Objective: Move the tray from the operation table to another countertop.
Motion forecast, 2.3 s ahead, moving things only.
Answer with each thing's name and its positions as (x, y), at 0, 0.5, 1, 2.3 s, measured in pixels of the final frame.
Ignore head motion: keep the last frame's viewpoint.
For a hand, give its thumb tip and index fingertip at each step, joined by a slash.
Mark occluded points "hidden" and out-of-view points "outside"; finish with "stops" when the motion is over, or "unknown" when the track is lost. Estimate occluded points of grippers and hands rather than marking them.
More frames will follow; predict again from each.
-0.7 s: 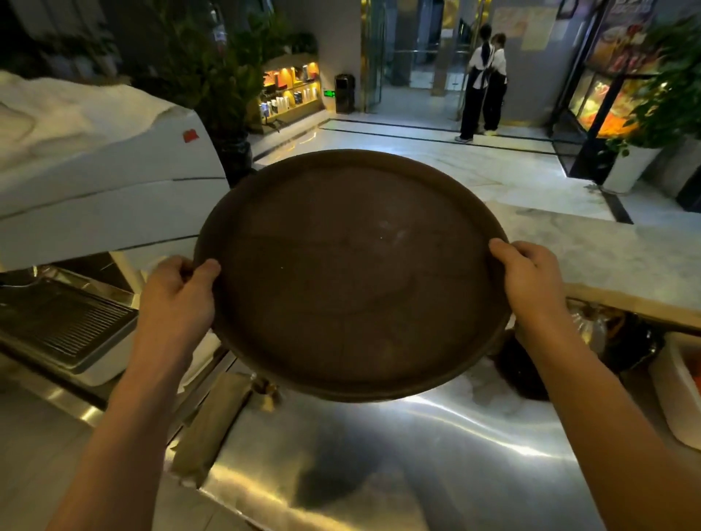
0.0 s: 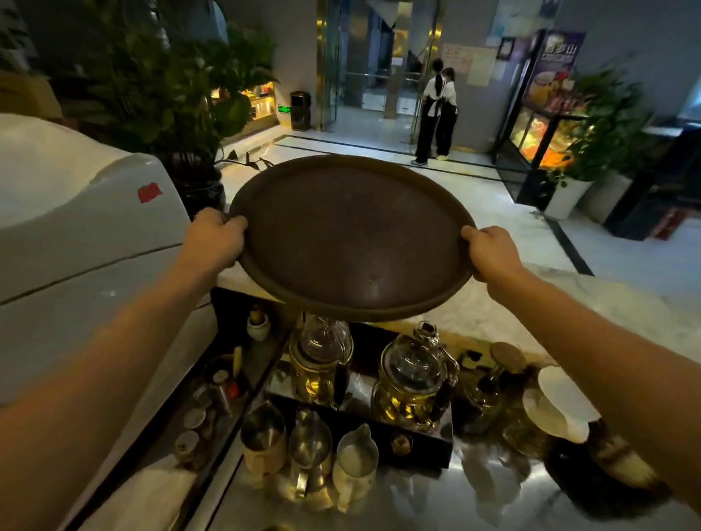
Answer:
round brown serving tray: (350, 235) (331, 235) (317, 252) (316, 254)
left hand: (242, 215)/(241, 235) (255, 224)/(250, 233) (252, 243)/(246, 249) (265, 260)/(251, 250)
right hand: (468, 226)/(462, 243) (410, 225)/(410, 237) (385, 242)/(387, 257) (379, 258)/(388, 261)

